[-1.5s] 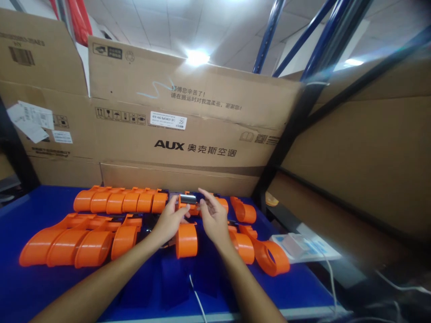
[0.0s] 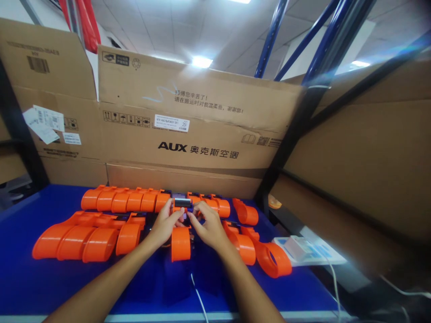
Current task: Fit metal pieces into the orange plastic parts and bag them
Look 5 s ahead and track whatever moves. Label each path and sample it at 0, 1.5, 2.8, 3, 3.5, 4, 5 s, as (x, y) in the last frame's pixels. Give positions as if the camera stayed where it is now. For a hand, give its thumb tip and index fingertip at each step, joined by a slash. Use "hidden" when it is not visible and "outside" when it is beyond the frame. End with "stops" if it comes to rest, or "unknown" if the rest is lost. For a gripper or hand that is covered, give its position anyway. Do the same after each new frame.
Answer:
orange plastic tape dispenser: (181, 237) (183, 245) (179, 240) (178, 241) (181, 258) (175, 230) (192, 219)
small blue plastic end cap: (191, 209) (189, 208) (181, 203) (182, 203) (192, 220) (166, 198) (174, 202)
left hand: (186, 207)/(181, 206) (191, 212)/(192, 205) (178, 201)/(187, 206) (179, 202)/(188, 207) (189, 214)/(198, 212) (165, 195)/(178, 192) (176, 203)/(174, 193)
right hand: (190, 212)/(193, 217) (193, 204)/(195, 207) (195, 213)/(197, 215) (194, 211)/(198, 213) (204, 199)/(202, 209) (198, 201)/(193, 196) (197, 206)/(197, 196)

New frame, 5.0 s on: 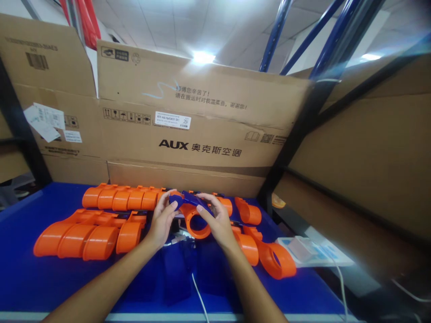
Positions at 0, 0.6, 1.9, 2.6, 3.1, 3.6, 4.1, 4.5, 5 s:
orange plastic tape dispenser: (193, 218) (190, 218) (181, 207) (188, 224) (174, 220) (176, 218) (243, 193) (238, 204) (238, 207)
translucent blue plastic cover: (194, 200) (192, 203) (188, 210) (192, 204) (174, 203) hidden hidden hidden hidden
left hand: (176, 202)/(175, 192) (176, 206)/(174, 188) (179, 203)/(170, 191) (180, 210)/(182, 199) (162, 193)/(169, 199) (166, 193)/(167, 199) (172, 198)/(176, 201) stops
right hand: (198, 205)/(199, 195) (195, 209)/(195, 194) (191, 218)/(193, 198) (202, 210)/(194, 216) (192, 222)/(190, 195) (188, 231)/(178, 206) (245, 202)/(242, 182) (239, 213)/(233, 193) (251, 219)/(244, 204)

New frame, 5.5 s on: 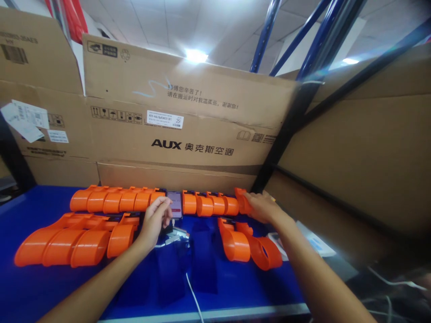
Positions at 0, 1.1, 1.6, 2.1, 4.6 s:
orange plastic tape dispenser: (244, 203) (164, 210) (165, 214) hidden (170, 234)
left hand: (169, 199)/(170, 202) (160, 196)/(163, 199) (162, 197)/(164, 203) unknown
right hand: (250, 209)/(245, 197) (184, 211)/(184, 216) (184, 223)/(185, 223) (195, 192)/(194, 194) (192, 195)/(192, 193)

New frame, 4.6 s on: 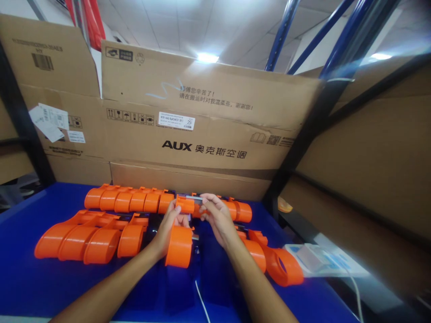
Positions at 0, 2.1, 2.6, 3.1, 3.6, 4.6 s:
black roller: hidden (199, 195) (187, 202) (177, 201) (176, 200) (185, 207)
left hand: (181, 203)/(185, 213) (175, 200)/(179, 209) (186, 208)/(185, 203) (179, 208)/(175, 207) (178, 208)/(174, 207) (190, 211)/(185, 210)
right hand: (203, 198)/(202, 196) (203, 201)/(203, 193) (195, 206)/(192, 197) (200, 211)/(195, 212) (193, 234)/(190, 231) (197, 208)/(198, 198)

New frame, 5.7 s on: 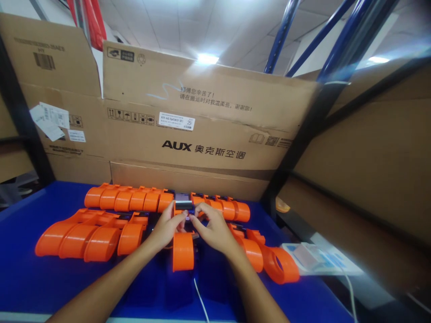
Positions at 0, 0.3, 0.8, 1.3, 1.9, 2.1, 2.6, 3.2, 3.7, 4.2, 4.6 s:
orange plastic tape dispenser: (183, 244) (182, 242) (189, 249) (182, 249) (182, 247) (182, 250) (181, 249) (182, 233) (193, 224) (191, 223) (182, 206)
translucent blue plastic cover: hidden hidden hidden hidden hidden hidden hidden (195, 202) (193, 202) (193, 205) (190, 211)
small blue plastic end cap: (193, 210) (193, 206) (194, 211) (191, 211) (189, 209) (189, 209) (187, 208) (174, 198) (176, 201) (174, 202) hidden
left hand: (189, 210)/(184, 211) (187, 209)/(187, 202) (196, 221)/(196, 203) (191, 211)/(193, 205) (190, 209)/(191, 206) (189, 210)/(192, 209) (187, 209)/(190, 206) (174, 200)/(177, 193) (178, 205)/(175, 194) (176, 206)/(172, 190) (180, 205)/(171, 191)
right hand: (192, 214)/(196, 219) (200, 211)/(202, 209) (200, 205)/(201, 205) (199, 203)/(198, 208) (208, 237)/(200, 230) (208, 222)/(201, 215) (200, 203)/(198, 200) (199, 202)/(191, 195) (197, 210)/(195, 196) (194, 214)/(193, 198) (191, 221)/(191, 197)

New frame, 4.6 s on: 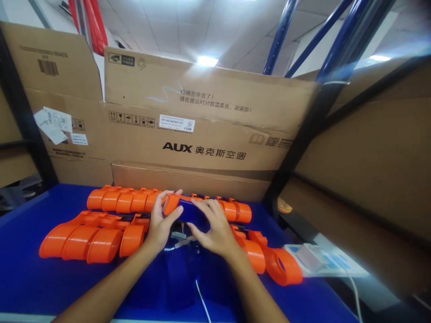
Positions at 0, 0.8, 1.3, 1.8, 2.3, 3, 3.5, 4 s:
orange plastic tape dispenser: (183, 207) (182, 209) (193, 228) (185, 217) (197, 218) (262, 210) (257, 217) (257, 217)
translucent blue plastic cover: (191, 213) (190, 214) (193, 207) (180, 201) hidden hidden hidden hidden
left hand: (181, 206)/(172, 192) (182, 207)/(171, 195) (180, 205)/(182, 195) (171, 196)/(170, 199) (176, 200)/(174, 199) (183, 208)/(183, 206) stops
right hand: (193, 222)/(192, 199) (191, 223)/(192, 199) (203, 208)/(196, 225) (193, 228)/(191, 200) (204, 235)/(199, 205) (273, 222)/(265, 204) (263, 222)/(259, 211) (271, 246)/(265, 243)

